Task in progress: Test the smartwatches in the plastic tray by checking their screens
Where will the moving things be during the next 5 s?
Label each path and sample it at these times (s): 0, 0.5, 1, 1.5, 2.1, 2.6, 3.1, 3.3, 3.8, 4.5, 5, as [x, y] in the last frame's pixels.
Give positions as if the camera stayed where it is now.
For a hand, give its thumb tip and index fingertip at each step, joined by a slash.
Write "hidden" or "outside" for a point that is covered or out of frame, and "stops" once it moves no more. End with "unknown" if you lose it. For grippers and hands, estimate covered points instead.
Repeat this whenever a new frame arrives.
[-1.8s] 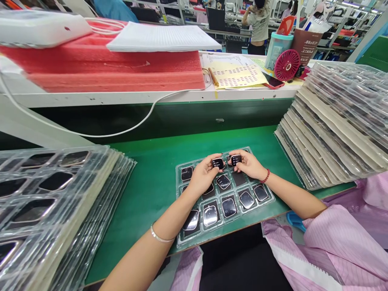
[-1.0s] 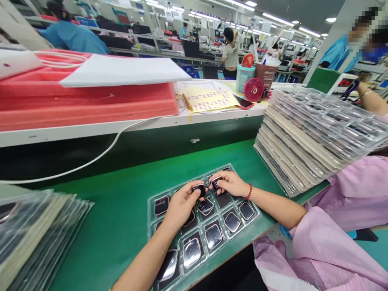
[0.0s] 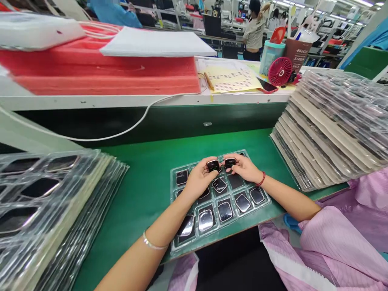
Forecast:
left hand: [219, 171]/[217, 160] [219, 172]/[217, 161] [218, 171]/[217, 161] [219, 173]/[217, 158] [214, 176]/[218, 160] [213, 177]/[218, 158] [219, 168]/[216, 156] stops
right hand: [230, 169]/[223, 159] [229, 171]/[222, 161] [229, 170]/[222, 161] [230, 172]/[222, 159] [231, 169]/[222, 159] [233, 171]/[221, 158] [228, 166]/[221, 153] [228, 166]/[222, 154] [226, 171]/[220, 161] [224, 174]/[219, 163] [228, 169]/[222, 160]

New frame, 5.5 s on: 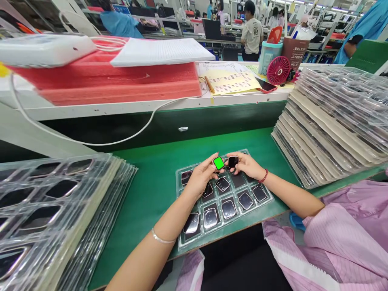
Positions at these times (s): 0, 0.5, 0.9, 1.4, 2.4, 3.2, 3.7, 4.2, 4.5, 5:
smartwatch with black screen: [219, 162] [219, 164] [219, 165] [220, 166] [252, 174] [251, 175] [251, 175] hidden hidden hidden
smartwatch with black screen: [233, 162] [237, 162] [238, 178] stops
smartwatch with black screen: [191, 224] [191, 224] [191, 224] [191, 224] [191, 224] [191, 224] [189, 224] [203, 167] [205, 170] [209, 164]
smartwatch with black screen: [210, 217] [210, 217] [210, 217] [210, 217] [210, 217] [210, 217] [224, 190] [223, 157] [222, 162] [225, 159]
left hand: [217, 164]/[218, 154] [219, 164]/[219, 157] [219, 165]/[219, 158] [219, 166]/[220, 159] [195, 206]/[197, 200] [192, 226]/[192, 217] [192, 221]/[195, 214] [205, 166]/[208, 155] [206, 169]/[208, 157] [212, 174]/[213, 158]
right hand: [235, 168]/[226, 156] [235, 164]/[231, 163] [234, 169]/[233, 171] [232, 168]/[225, 166] [256, 174]/[251, 169] [222, 209]/[221, 208] [223, 197]/[223, 191] [226, 157]/[220, 149] [225, 164]/[218, 158] [225, 163]/[220, 153]

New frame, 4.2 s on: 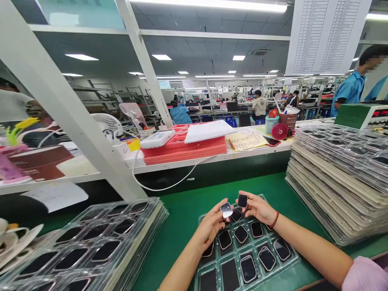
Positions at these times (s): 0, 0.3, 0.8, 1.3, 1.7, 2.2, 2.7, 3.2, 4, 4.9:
smartwatch with black screen: [242, 200] [242, 206] [244, 203] [245, 210] stops
left hand: [228, 209]/[229, 200] [229, 212]/[229, 201] [233, 219]/[234, 202] [232, 210]/[235, 209] [236, 214]/[235, 209] [236, 211]/[234, 209] [237, 211]/[234, 209] [235, 213]/[231, 206] [233, 216]/[232, 207] [235, 218]/[234, 205]
right hand: [245, 200]/[240, 193] [245, 207]/[238, 202] [244, 208]/[239, 198] [244, 209]/[239, 208] [243, 213]/[239, 208] [242, 216]/[236, 211] [243, 215]/[236, 211] [243, 215]/[236, 204] [246, 218]/[235, 208] [245, 217]/[237, 205]

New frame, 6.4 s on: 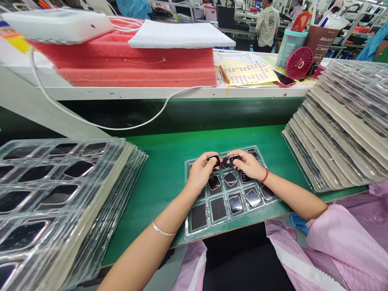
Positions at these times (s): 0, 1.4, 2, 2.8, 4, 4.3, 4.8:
left hand: [217, 157]/[218, 155] [219, 167]/[219, 153] [221, 166]/[218, 152] [216, 156]/[221, 156] [222, 164]/[223, 156] stops

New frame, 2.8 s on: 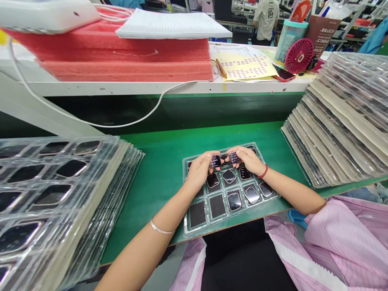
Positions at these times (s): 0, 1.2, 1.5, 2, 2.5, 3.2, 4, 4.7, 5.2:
left hand: [214, 153]/[219, 153] [220, 162]/[221, 153] stops
right hand: [233, 152]/[227, 154] [232, 160]/[226, 152] stops

